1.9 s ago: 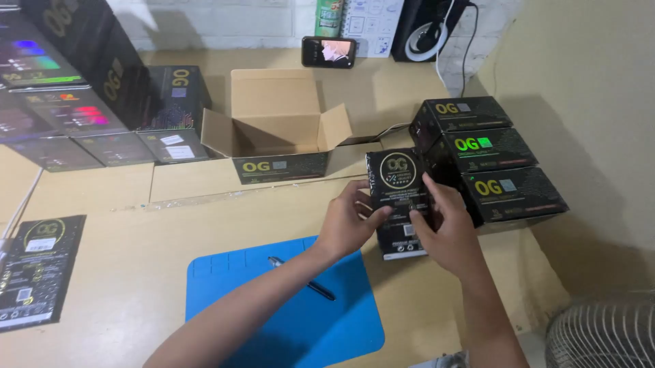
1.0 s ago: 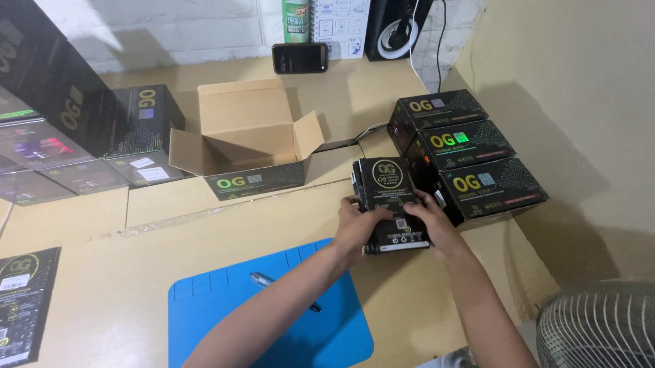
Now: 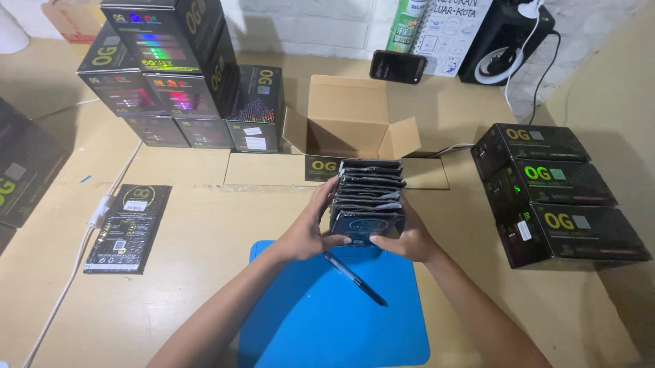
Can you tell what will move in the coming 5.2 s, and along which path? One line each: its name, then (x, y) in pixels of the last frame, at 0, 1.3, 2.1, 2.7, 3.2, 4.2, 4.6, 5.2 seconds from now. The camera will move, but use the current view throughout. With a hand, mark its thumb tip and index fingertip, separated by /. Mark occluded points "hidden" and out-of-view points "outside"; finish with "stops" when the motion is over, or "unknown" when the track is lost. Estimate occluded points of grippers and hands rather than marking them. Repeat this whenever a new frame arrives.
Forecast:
stack of black OG packets: (368, 202) (433, 203) (353, 176) (342, 193) (341, 200) (341, 204) (345, 206) (348, 206)
black OG cardboard box: (346, 141) (349, 150) (352, 225) (352, 221) (356, 217) (356, 209) stops
left hand: (350, 244)/(338, 172) (335, 173)/(322, 158) (332, 233)/(312, 208) (333, 232)/(309, 202) (333, 232)/(302, 187) (330, 232)/(324, 196) (335, 237)/(326, 202) (347, 242)/(345, 205)
right hand: (371, 239)/(376, 192) (396, 241)/(402, 209) (357, 223)/(374, 148) (366, 226)/(357, 162) (352, 240)/(349, 174) (323, 233)/(345, 173) (342, 238)/(357, 191) (345, 231)/(354, 188)

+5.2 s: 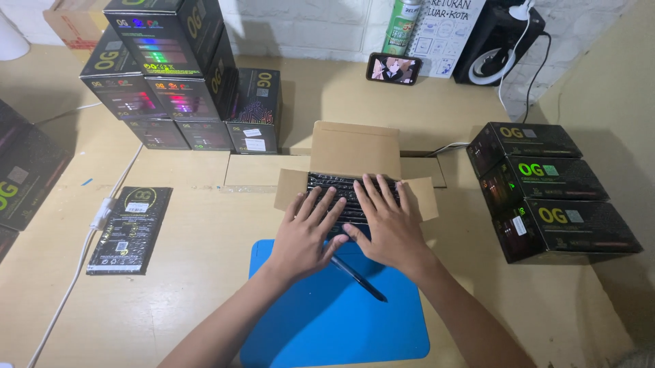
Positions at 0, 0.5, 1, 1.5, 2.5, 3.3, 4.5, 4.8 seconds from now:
left hand: (347, 238)/(345, 202) (278, 176)/(288, 170) (316, 196)/(314, 177) (393, 248)/(381, 206) (371, 256)/(343, 212) (325, 188)/(318, 143) (321, 215)/(324, 203) (327, 228)/(325, 200)
right hand: (345, 226)/(353, 185) (435, 181)/(422, 166) (424, 178)/(401, 163) (421, 188)/(401, 182) (411, 176)/(388, 183) (379, 192)/(387, 175) (379, 221)/(381, 216) (378, 229)/(381, 218)

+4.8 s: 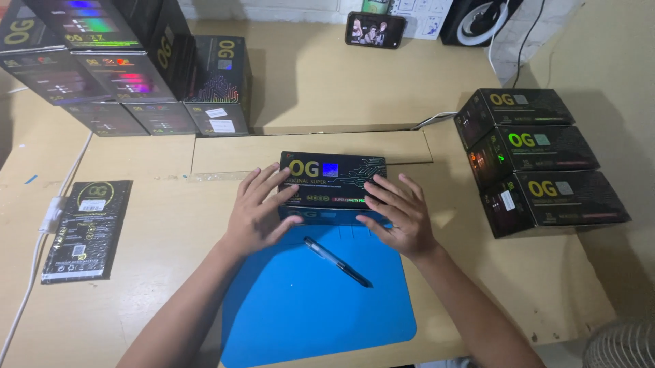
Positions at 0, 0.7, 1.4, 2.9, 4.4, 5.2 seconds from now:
black OG cardboard box: (333, 188) (463, 229) (611, 281) (557, 263) stops
black OG cardboard box with white stickers: (219, 87) (219, 87) (219, 87) (219, 87) (231, 105) (315, 165)
left hand: (304, 217)/(300, 187) (394, 268)/(390, 206) (514, 306)/(518, 255) (299, 235)/(293, 221) (258, 137)/(205, 109) (349, 204)/(291, 165)
right hand: (359, 216)/(361, 203) (404, 275)/(414, 251) (525, 287)/(545, 273) (305, 242)/(301, 215) (318, 234)/(311, 217) (322, 247)/(339, 197)

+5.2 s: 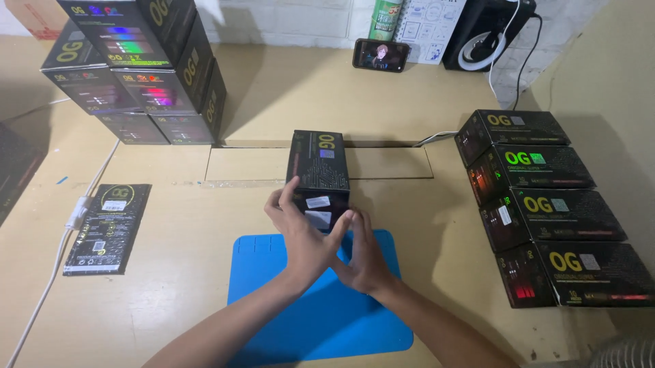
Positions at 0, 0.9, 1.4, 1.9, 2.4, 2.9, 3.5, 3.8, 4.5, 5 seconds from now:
black OG cardboard box with white stickers: (319, 177) (342, 179) (326, 189) (325, 190) (325, 190) (322, 189) (320, 188) (321, 189) stops
left hand: (350, 213)/(297, 175) (313, 210)/(291, 174) (303, 211)/(265, 188) (308, 283)/(292, 244) (335, 259)/(319, 216) (339, 246)/(327, 211) (338, 243)/(326, 213) (335, 244)/(326, 214) (331, 233)/(324, 202) (291, 198)/(269, 185)
right hand: (323, 254)/(341, 208) (355, 224)/(398, 166) (353, 220)/(365, 181) (373, 259)/(375, 230) (364, 221)/(378, 214) (335, 187)/(357, 165) (329, 211)/(330, 181) (327, 206)/(340, 186) (330, 133)/(337, 105) (328, 169)/(330, 146)

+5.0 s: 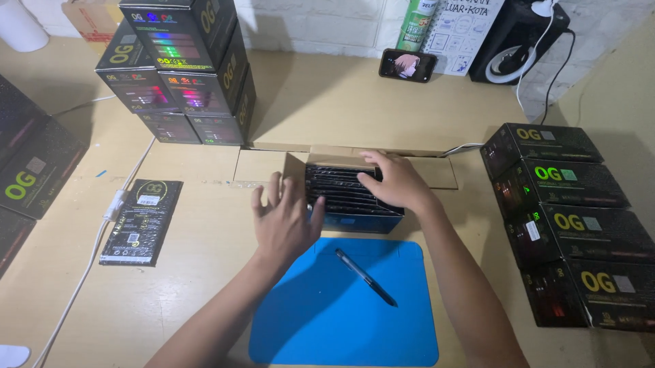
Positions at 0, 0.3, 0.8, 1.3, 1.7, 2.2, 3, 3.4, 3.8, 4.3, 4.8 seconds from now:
black OG cardboard box with white stickers: (353, 197) (353, 196) (353, 196) (350, 198) (349, 198) (368, 178) (371, 213) (371, 217) (363, 222) (356, 214) (278, 158)
stack of black OG packets: (348, 191) (348, 191) (348, 191) (348, 191) (339, 189) hidden hidden hidden hidden (384, 251) (373, 223)
left hand: (322, 202)/(300, 189) (309, 196)/(298, 196) (304, 196)/(304, 193) (302, 198)/(300, 195) (302, 198)/(298, 196) (286, 208)/(279, 196) (386, 258)/(353, 218) (369, 265)/(340, 232) (352, 263)/(327, 229) (334, 249)/(309, 217) (237, 202)/(238, 193)
right hand: (359, 175)/(361, 153) (422, 176)/(417, 148) (401, 188)/(407, 173) (336, 232)/(346, 159) (339, 224)/(346, 167) (368, 200)/(392, 152) (412, 222)/(388, 201) (412, 240)/(371, 215) (406, 241)/(362, 216) (396, 234)/(366, 217) (408, 218)/(383, 211)

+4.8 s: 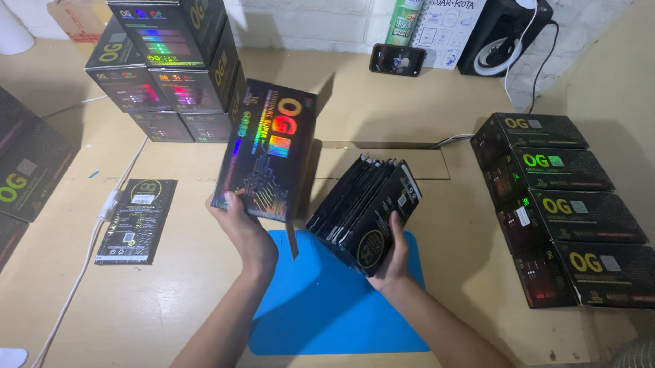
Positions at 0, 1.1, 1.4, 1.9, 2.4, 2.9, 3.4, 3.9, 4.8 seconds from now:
black OG cardboard box with white stickers: (268, 151) (305, 178) (293, 170) (284, 162) stops
stack of black OG packets: (364, 213) (444, 182) (445, 181) (427, 183) (400, 206) (421, 232) (420, 269) (435, 267) (433, 230)
left hand: (228, 195)/(229, 187) (323, 207)/(324, 154) (320, 208)/(309, 186) (312, 203)/(301, 173) (395, 241)/(345, 174) (423, 231)/(384, 204) (401, 255)/(445, 295) (422, 271)/(434, 264) (428, 268)/(416, 202)
right hand: (398, 207)/(374, 202) (477, 174)/(454, 171) (478, 172)/(455, 169) (449, 183)/(433, 179) (415, 205)/(397, 191) (438, 231)/(416, 226) (443, 254)/(411, 258) (470, 239)/(429, 253) (480, 236)/(456, 203)

